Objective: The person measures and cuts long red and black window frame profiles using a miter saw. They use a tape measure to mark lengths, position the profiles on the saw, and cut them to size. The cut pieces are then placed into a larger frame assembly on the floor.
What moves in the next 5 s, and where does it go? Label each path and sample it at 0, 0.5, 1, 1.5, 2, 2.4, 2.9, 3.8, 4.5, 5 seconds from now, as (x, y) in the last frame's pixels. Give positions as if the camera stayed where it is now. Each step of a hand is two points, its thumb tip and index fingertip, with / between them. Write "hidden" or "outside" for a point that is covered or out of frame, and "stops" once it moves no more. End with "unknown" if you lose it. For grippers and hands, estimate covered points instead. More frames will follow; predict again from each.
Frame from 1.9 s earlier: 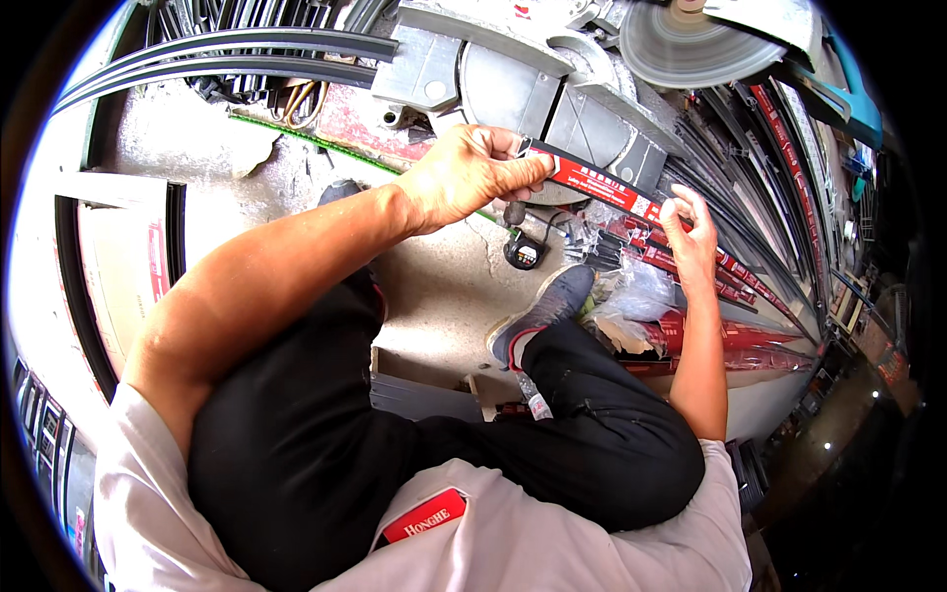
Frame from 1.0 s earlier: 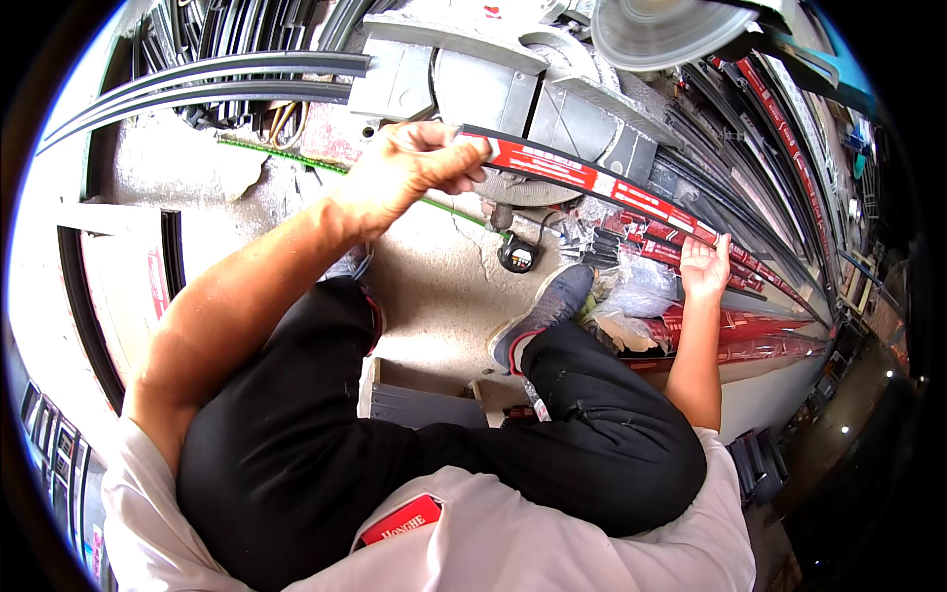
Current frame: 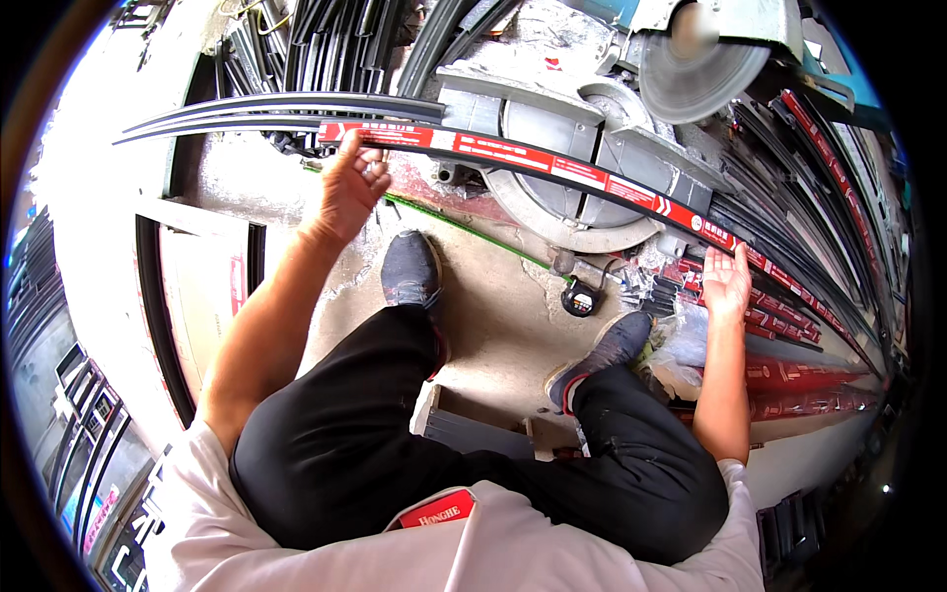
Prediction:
long red and black profile: (651, 203) (587, 173) (549, 158) (545, 153) (523, 148) (540, 151) (528, 148) (492, 139) (535, 150) (563, 165)
left hand: (350, 136)/(363, 143) (428, 128)/(432, 135) (333, 119)/(340, 126) (355, 114)/(368, 121) (404, 120)/(405, 127) (369, 112)/(376, 118) (293, 124)/(299, 129) (388, 115)/(395, 125) (319, 106)/(331, 111) (334, 114)/(353, 115)
right hand: (745, 244)/(734, 240) (691, 211)/(672, 202) (755, 245)/(741, 239) (728, 224)/(713, 219) (705, 211)/(691, 206) (710, 219)/(692, 215) (735, 225)/(721, 221) (710, 214)/(696, 211) (755, 245)/(746, 242) (755, 251)/(741, 245)

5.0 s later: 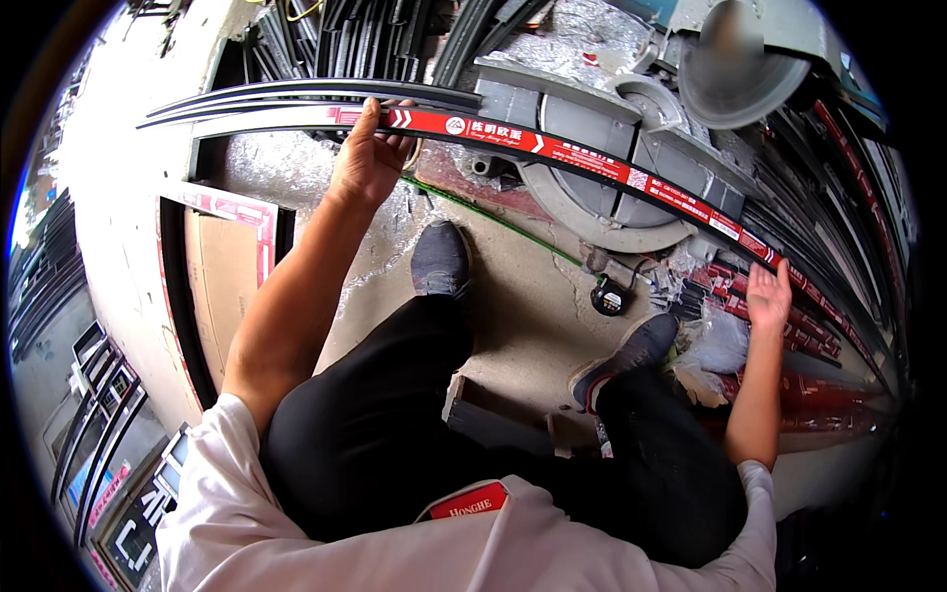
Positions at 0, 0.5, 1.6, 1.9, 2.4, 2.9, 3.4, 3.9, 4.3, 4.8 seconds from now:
long red and black profile: (599, 163) (620, 174) (646, 189) (638, 186) (592, 146) stops
black tape measure with green tape: (608, 299) (608, 299) (608, 299) (609, 297) (608, 301) (642, 307) (702, 265) (687, 212) (669, 194) (652, 203)
left hand: (370, 102)/(389, 104) (503, 125)/(525, 136) (390, 113)/(401, 120) (383, 121)/(401, 126) (459, 163)/(466, 174) (511, 266)/(499, 237) (520, 265)/(522, 222) (484, 159)/(497, 132) (475, 148)/(481, 118) (465, 154)/(467, 108)
right hand: (785, 260)/(771, 254) (761, 244)/(750, 240) (666, 286)/(669, 284) (600, 312)/(622, 270) (603, 314)/(611, 280) (638, 316)/(631, 289) (694, 269)/(685, 254) (671, 217)/(671, 201) (650, 195)/(652, 184) (631, 205)/(632, 193)

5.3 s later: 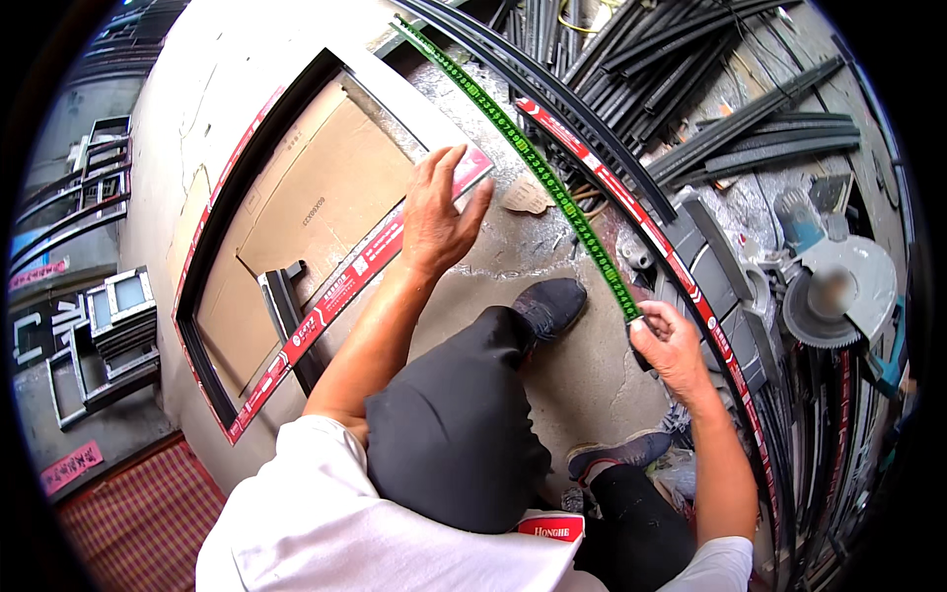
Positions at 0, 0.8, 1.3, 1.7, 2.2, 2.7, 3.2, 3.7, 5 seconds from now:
black tape measure with green tape: (644, 337) (488, 237) (478, 219) (481, 212) (483, 209) (482, 206) (482, 205) (492, 205) (730, 358)
left hand: (488, 185)/(463, 146) (405, 137)/(421, 144) (402, 123)/(418, 128) (400, 122)/(415, 125) (402, 119)/(416, 122) (402, 117)/(418, 119) (399, 116)/(416, 120) (396, 112)/(411, 119) (632, 213)/(629, 236)
right hand: (632, 327)/(636, 310) (456, 239)/(493, 225) (448, 221)/(486, 205) (450, 214)/(485, 203) (451, 214)/(484, 202) (451, 209)/(485, 198) (450, 207)/(486, 197) (465, 205)/(495, 197) (724, 358)/(726, 344)

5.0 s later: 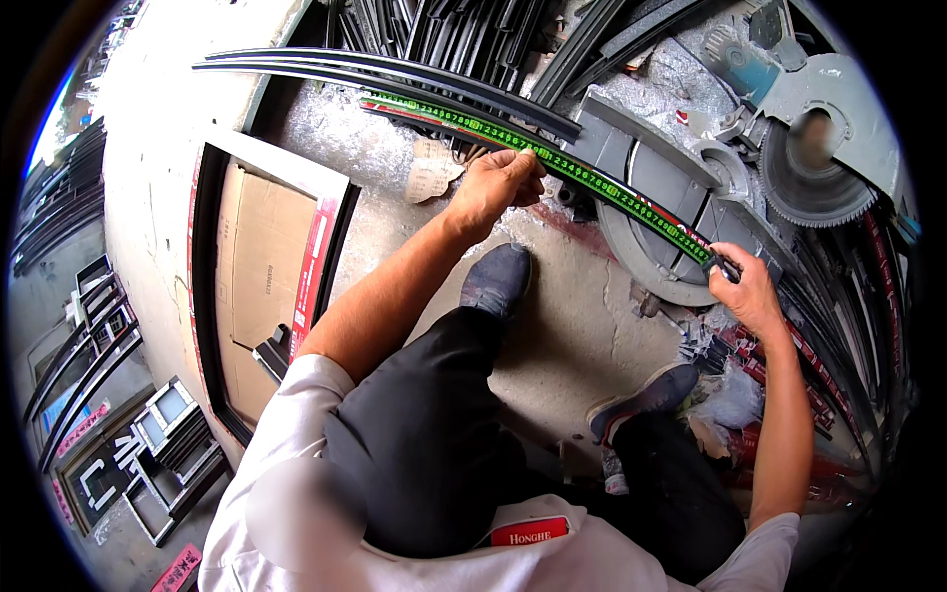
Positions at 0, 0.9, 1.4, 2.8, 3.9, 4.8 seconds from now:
black tape measure with green tape: (725, 269) (714, 256) (709, 253) (697, 245) stops
left hand: (532, 151)/(542, 177) (553, 187)/(556, 159) (542, 172)/(557, 141) (535, 169)/(557, 140) (642, 274)/(671, 223) (645, 274)/(671, 223)
right hand: (714, 273)/(715, 253) (701, 264)/(702, 249) (695, 259)/(705, 254) (687, 251)/(706, 249) stops

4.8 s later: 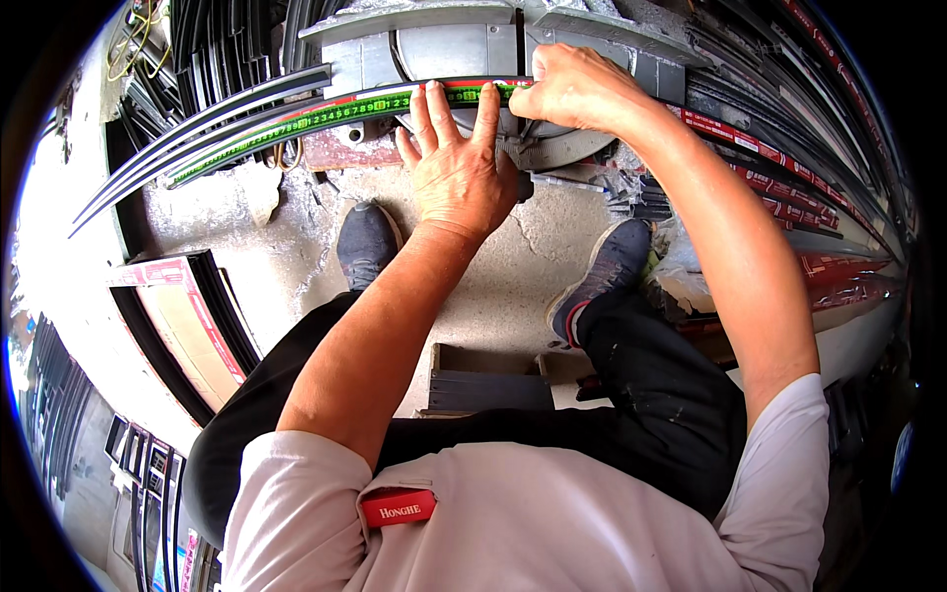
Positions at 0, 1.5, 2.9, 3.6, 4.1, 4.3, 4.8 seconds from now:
black tape measure with green tape: (533, 92) (531, 91) (555, 103) stops
white marker with blue end: (573, 182) (573, 182) (573, 182) (573, 182) (602, 199) (597, 181) (552, 153)
translucent marker cap: (543, 178) (543, 178) (543, 178) (543, 178) (575, 194) (548, 176) (511, 161)
right hand: (522, 102)/(556, 87) (533, 104)/(548, 90) (604, 93)/(616, 96) (570, 172)/(572, 184) (592, 184)/(594, 198) (599, 168)/(600, 175) (533, 156)/(546, 146)

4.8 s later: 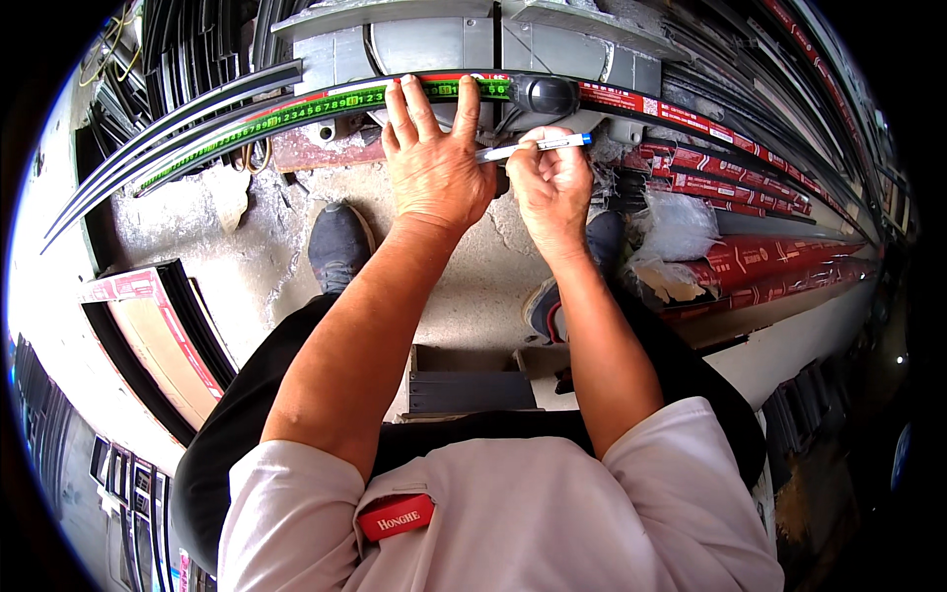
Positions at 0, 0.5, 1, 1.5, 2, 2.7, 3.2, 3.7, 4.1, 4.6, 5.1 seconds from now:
white marker with blue end: (539, 145) (603, 102) (526, 32) (498, 36) (488, 40) stops
right hand: (509, 150)/(522, 140) (578, 101)/(578, 96) (502, 52)/(504, 46) (485, 62)/(482, 55) (483, 65)/(474, 61) stops

